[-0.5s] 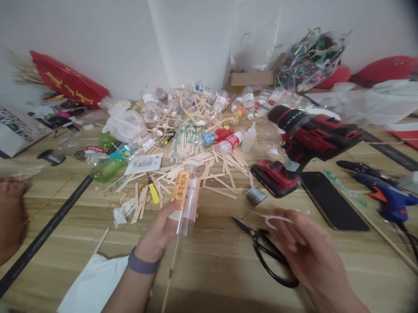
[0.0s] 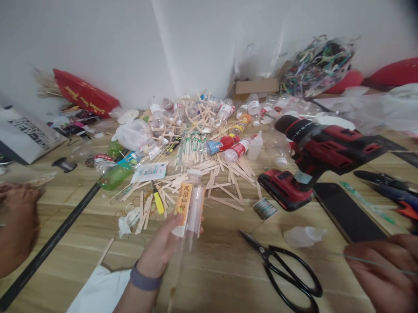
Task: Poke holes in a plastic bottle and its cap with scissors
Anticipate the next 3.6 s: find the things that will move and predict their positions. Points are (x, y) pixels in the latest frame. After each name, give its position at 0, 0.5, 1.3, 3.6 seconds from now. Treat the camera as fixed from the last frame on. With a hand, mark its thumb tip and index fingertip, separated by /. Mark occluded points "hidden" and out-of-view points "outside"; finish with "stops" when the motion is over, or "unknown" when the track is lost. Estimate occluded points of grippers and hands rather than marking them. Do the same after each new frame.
clear plastic bottle with orange label: (190, 207) (200, 213) (215, 238) (199, 210)
thin wooden skewer: (174, 283) (178, 292) (189, 311) (184, 291)
white plastic ring on a string: (302, 253) (313, 265) (244, 248) hidden
left hand: (184, 214)/(193, 210) (195, 225)/(207, 216) (213, 249)/(222, 235) (197, 222)/(200, 215)

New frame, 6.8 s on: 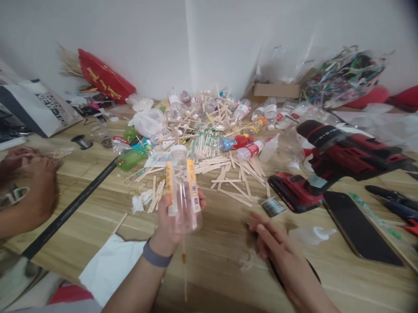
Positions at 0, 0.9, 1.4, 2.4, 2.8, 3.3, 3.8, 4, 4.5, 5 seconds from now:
clear plastic bottle with orange label: (182, 190) (199, 193) (199, 194) (196, 193) (197, 193) (199, 194) stops
thin wooden skewer: (185, 263) (214, 254) (214, 253) (213, 253) (213, 250) (213, 254) (215, 257) stops
white plastic ring on a string: (247, 263) (247, 263) (247, 263) (247, 263) (247, 263) (247, 263) (205, 247) (205, 243) hidden hidden
left hand: (169, 193)/(192, 185) (194, 200)/(202, 190) (196, 201)/(202, 192) (193, 197)/(200, 190) (195, 197)/(202, 192) (196, 199)/(202, 191) (197, 199)/(206, 193) stops
right hand: (257, 221)/(249, 213) (216, 285)/(226, 288) (221, 284)/(222, 300) (224, 276)/(213, 292) (226, 283)/(214, 278) (228, 280)/(215, 279) (230, 305)/(225, 290) (223, 282)/(212, 302) (226, 281)/(214, 292) (227, 278)/(212, 294)

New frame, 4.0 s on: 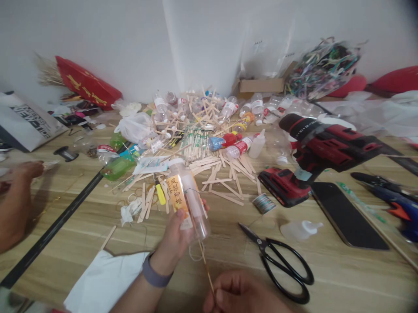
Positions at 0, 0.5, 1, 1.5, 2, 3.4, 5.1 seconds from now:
clear plastic bottle with orange label: (186, 200) (186, 200) (187, 200) (185, 199) (189, 200) (197, 200) (193, 198)
thin wooden skewer: (205, 264) (205, 263) (205, 264) (204, 263) (207, 264) (203, 273) (184, 265)
white plastic ring on a string: (197, 250) hidden hidden hidden hidden hidden (392, 230)
left hand: (183, 207)/(193, 198) (182, 205)/(193, 197) (182, 206)/(193, 197) (182, 203)/(193, 197) (185, 206)/(194, 196) (195, 208)/(207, 205) (188, 200)/(197, 204)
right hand: (212, 292)/(205, 312) (214, 290)/(207, 301) (215, 287)/(205, 304) (214, 295)/(205, 309) (219, 295)/(209, 293) (224, 246)/(226, 242) outside/(389, 264)

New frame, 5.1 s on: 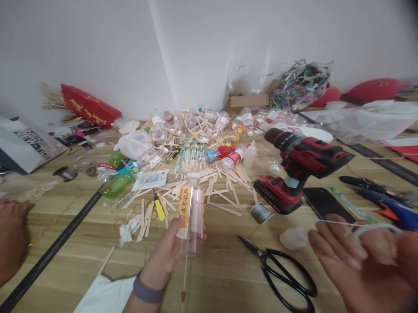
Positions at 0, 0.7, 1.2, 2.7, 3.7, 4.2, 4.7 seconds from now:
clear plastic bottle with orange label: (191, 212) (209, 229) (208, 225) (194, 216) (215, 233) (199, 217) (199, 216)
thin wooden skewer: (184, 283) outside (186, 300) (183, 283) (193, 305) (187, 280) (188, 281)
white plastic ring on a string: (375, 231) (244, 239) (247, 238) hidden (245, 240) (342, 238) (417, 252)
left hand: (186, 214)/(195, 218) (208, 233)/(215, 233) (209, 232)/(214, 229) (194, 214)/(196, 220) (217, 241)/(220, 232) (199, 220)/(201, 221) (198, 218)/(199, 223)
right hand: (402, 227)/(373, 264) (253, 234)/(253, 263) (258, 239)/(258, 267) unknown

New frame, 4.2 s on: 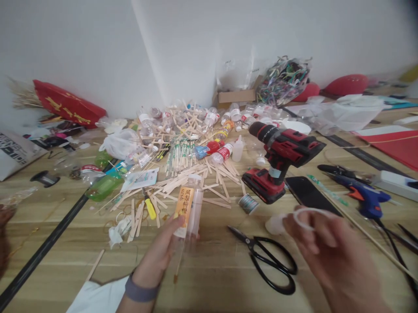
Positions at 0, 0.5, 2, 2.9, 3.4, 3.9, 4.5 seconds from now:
clear plastic bottle with orange label: (189, 212) (188, 211) (203, 223) (207, 227) (201, 221) (204, 229) (203, 230)
thin wooden skewer: (177, 273) (178, 275) (181, 295) (180, 296) (177, 292) (174, 289) (167, 297)
white plastic ring on a string: (313, 219) (370, 225) (230, 235) (231, 233) (235, 232) (235, 246) (235, 233)
left hand: (188, 215)/(191, 216) (187, 213)/(189, 218) (204, 231)/(207, 222) (205, 235)/(212, 229) (198, 228)/(203, 221) (200, 237)/(206, 223) (197, 234)/(206, 227)
right hand: (333, 217)/(329, 253) (377, 208)/(362, 254) (236, 236)/(245, 263) (235, 233)/(240, 260) (243, 232)/(249, 258) (243, 248)/(244, 257) (243, 238)/(245, 247)

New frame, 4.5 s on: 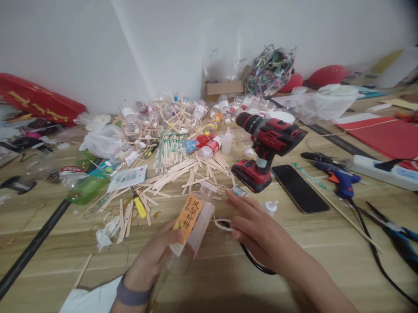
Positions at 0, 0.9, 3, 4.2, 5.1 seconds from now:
clear plastic bottle with orange label: (193, 224) (190, 217) (197, 203) (184, 214) (185, 214)
thin wooden skewer: (158, 294) (167, 292) (234, 280) (165, 294) (166, 292)
white plastic ring on a string: (225, 224) (216, 223) hidden (214, 223) (217, 228)
left hand: (187, 229)/(196, 221) (183, 225)/(196, 229) (195, 202)/(176, 180) (183, 222)/(183, 194) (185, 218)/(185, 196)
right hand: (232, 228)/(234, 237) (223, 231)/(216, 237) (201, 239)/(219, 221) (222, 232)/(215, 240) (223, 239)/(224, 250)

